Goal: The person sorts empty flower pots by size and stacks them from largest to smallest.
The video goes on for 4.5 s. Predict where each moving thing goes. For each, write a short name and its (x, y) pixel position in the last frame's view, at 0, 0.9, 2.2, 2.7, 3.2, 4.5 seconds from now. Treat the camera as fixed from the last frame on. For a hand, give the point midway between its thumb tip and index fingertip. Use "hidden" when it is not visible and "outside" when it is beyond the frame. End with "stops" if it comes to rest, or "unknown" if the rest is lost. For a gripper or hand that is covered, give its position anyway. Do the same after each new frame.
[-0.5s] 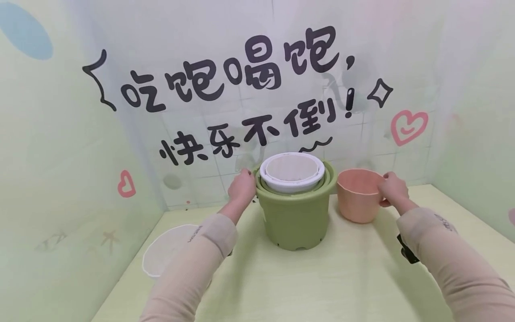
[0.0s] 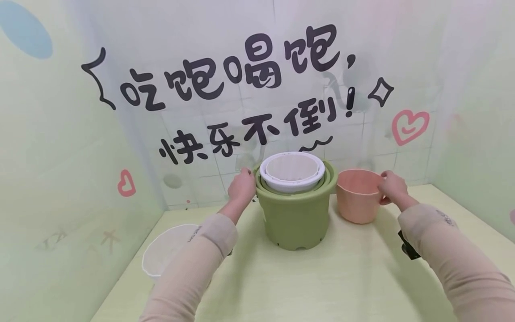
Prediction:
pink flower pot: (359, 196) (362, 181) (329, 127) (299, 141) (293, 155) (292, 159)
right hand: (375, 181) (377, 163) (345, 107) (315, 119) (309, 138) (307, 147)

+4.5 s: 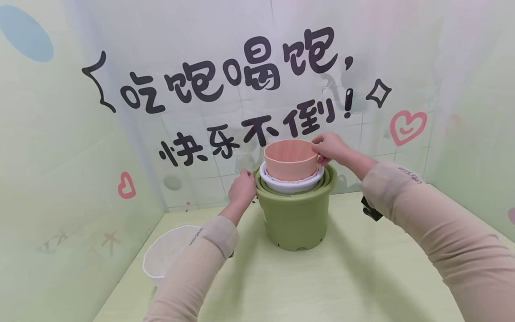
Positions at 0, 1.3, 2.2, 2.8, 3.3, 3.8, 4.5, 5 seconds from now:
white faceted flower pot: (167, 255) (167, 255) (167, 255) (182, 262) (187, 259) (216, 219) (232, 151) (245, 118)
left hand: (244, 175) (244, 175) (174, 226) (157, 243) (157, 243) (177, 208) (188, 143) (201, 116)
right hand: (306, 148) (321, 167) (320, 165) stops

